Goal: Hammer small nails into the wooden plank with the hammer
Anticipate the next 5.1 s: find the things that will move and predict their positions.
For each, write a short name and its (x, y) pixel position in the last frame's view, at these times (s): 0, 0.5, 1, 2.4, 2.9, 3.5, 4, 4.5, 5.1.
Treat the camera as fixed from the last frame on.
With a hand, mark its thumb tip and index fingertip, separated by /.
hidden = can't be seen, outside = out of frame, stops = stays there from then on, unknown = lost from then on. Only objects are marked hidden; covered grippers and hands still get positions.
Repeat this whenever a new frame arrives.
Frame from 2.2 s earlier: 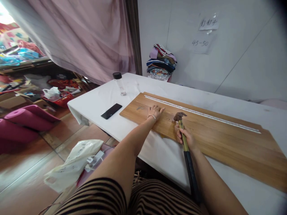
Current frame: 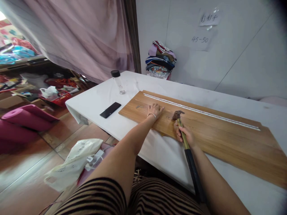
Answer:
left hand: (163, 107)/(161, 109) (163, 106)/(161, 109) (155, 99)/(159, 105) unknown

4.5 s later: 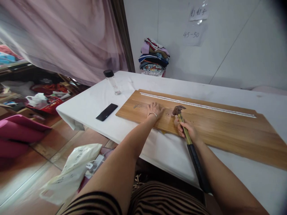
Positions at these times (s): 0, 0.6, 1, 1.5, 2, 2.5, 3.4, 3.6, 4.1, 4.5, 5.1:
left hand: (163, 107)/(160, 107) (164, 107)/(160, 107) (163, 108)/(160, 107) (163, 107)/(160, 107) (163, 107)/(162, 108) (168, 108)/(169, 108) (169, 108)/(167, 113) stops

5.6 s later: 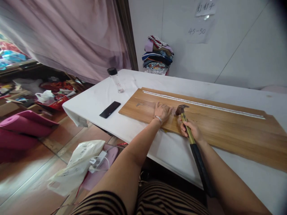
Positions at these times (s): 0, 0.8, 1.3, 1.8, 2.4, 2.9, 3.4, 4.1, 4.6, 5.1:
left hand: (172, 107)/(169, 113) (172, 108)/(169, 112) (172, 108)/(169, 112) (172, 108)/(170, 112) (172, 108)/(170, 112) (171, 108)/(169, 112) (166, 109)/(166, 110) (167, 110)/(165, 108) (167, 110)/(165, 109) (166, 109)/(163, 107)

